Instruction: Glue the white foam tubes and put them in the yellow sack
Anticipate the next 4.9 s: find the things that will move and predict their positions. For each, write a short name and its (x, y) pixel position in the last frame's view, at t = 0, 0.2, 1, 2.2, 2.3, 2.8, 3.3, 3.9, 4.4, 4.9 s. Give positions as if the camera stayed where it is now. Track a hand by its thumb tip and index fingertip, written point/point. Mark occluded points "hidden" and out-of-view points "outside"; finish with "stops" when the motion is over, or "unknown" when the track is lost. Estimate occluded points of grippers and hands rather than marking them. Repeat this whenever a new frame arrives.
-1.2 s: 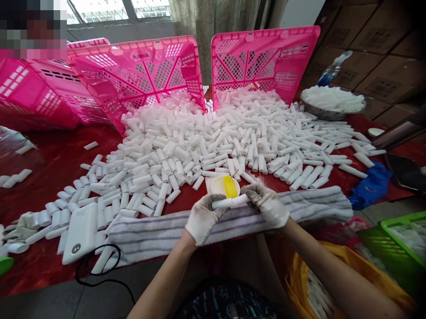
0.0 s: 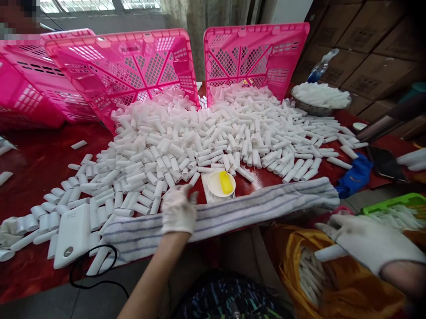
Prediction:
white foam tube: hidden hidden (201, 191) (202, 188) (203, 188) (200, 186) (220, 198) (241, 219) (284, 238) (339, 262)
white foam tube: hidden hidden (232, 177) (229, 185) (227, 185) (231, 190) (235, 193) (252, 218) (262, 219) (352, 273)
left hand: (197, 192)/(192, 186) (178, 192)/(171, 184) (203, 192)/(200, 187) (206, 189)/(202, 187) (207, 190)/(203, 187) (208, 187)/(205, 181) (223, 195)/(222, 199) (244, 199)/(246, 220) unknown

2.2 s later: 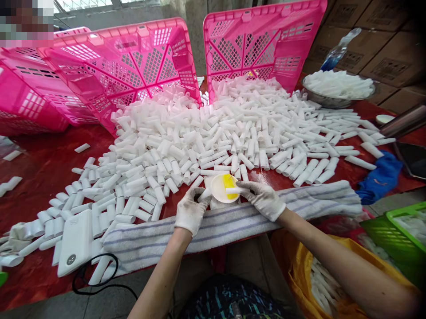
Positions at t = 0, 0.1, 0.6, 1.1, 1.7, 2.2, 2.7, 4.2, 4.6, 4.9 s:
white foam tube: (205, 194) (206, 194) (203, 192) (225, 207) (248, 231) (298, 255) (366, 288) hidden hidden hidden
white foam tube: (234, 191) (232, 191) (237, 198) (241, 203) (260, 233) (272, 234) (383, 304) hidden hidden hidden
white foam tube: hidden hidden hidden hidden hidden hidden hidden hidden (247, 188) (231, 181)
left hand: (210, 195)/(206, 192) (211, 196)/(206, 193) (211, 194)/(208, 187) (227, 205)/(226, 207) (251, 209)/(253, 232) unknown
right hand: (239, 192)/(236, 184) (240, 193)/(238, 190) (242, 199)/(243, 194) (244, 196)/(244, 196) (261, 224)/(266, 232) (275, 219)/(277, 231) (356, 223)/(348, 232) unknown

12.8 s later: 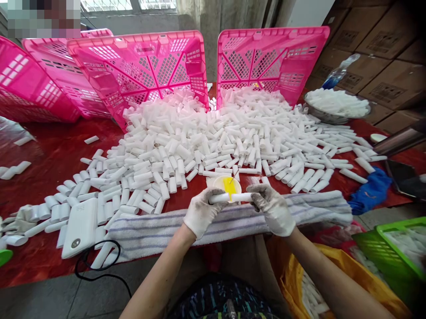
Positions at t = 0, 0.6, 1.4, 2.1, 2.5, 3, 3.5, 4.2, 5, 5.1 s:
white foam tube: (219, 198) (241, 226) hidden hidden hidden hidden hidden hidden hidden hidden
white foam tube: (242, 197) (251, 227) hidden hidden hidden hidden hidden hidden hidden hidden
white foam tube: hidden hidden hidden (181, 172) (201, 189) (204, 188) (207, 193) (227, 206) hidden hidden
white foam tube: hidden hidden hidden (252, 185) (235, 188) (233, 193) (234, 199) (245, 202) hidden hidden
left hand: (227, 203)/(224, 194) (244, 213)/(242, 235) (192, 185)/(191, 182) (191, 172)/(187, 168) (206, 190)/(205, 185) (208, 188)/(206, 185) (213, 196)/(210, 189) (233, 211)/(231, 199) (199, 187)/(203, 183) (195, 182)/(200, 179)
right hand: (251, 192)/(250, 190) (252, 218)/(256, 229) unknown

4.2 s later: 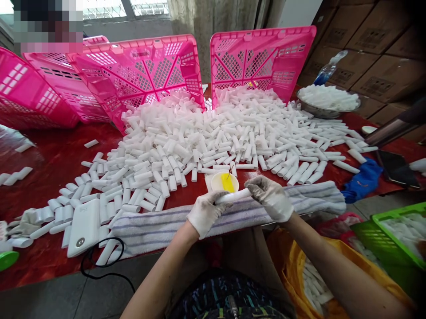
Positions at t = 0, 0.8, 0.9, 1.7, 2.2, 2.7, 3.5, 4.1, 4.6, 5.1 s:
white foam tube: hidden hidden hidden (207, 189) (206, 187) (204, 185) (219, 198) (228, 205) (242, 220) hidden
white foam tube: hidden hidden hidden (231, 182) (232, 185) (230, 193) (251, 189) (247, 202) (252, 219) hidden
left hand: (230, 203)/(228, 193) (198, 183)/(202, 180) (193, 179)/(199, 176) (210, 191)/(207, 186) (208, 189)/(207, 183) (207, 185)/(205, 183) (225, 202)/(222, 193) (234, 210)/(233, 202) (243, 208)/(246, 220) (180, 183)/(188, 178)

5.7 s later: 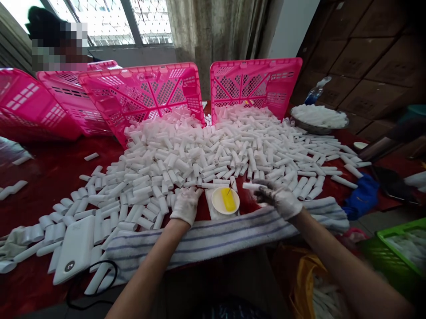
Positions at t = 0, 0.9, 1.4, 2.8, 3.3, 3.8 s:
white foam tube: hidden (197, 203) (203, 209) (255, 242) hidden hidden
white foam tube: (252, 186) (234, 203) (232, 210) (269, 238) hidden hidden
left hand: (195, 197)/(201, 191) (197, 201)/(195, 195) (204, 211)/(204, 205) (251, 229)/(253, 238) (188, 207)/(191, 198) (202, 202)/(199, 197)
right hand: (255, 187)/(250, 186) (239, 205)/(236, 197) (237, 212)/(237, 208) (271, 224)/(267, 230) unknown

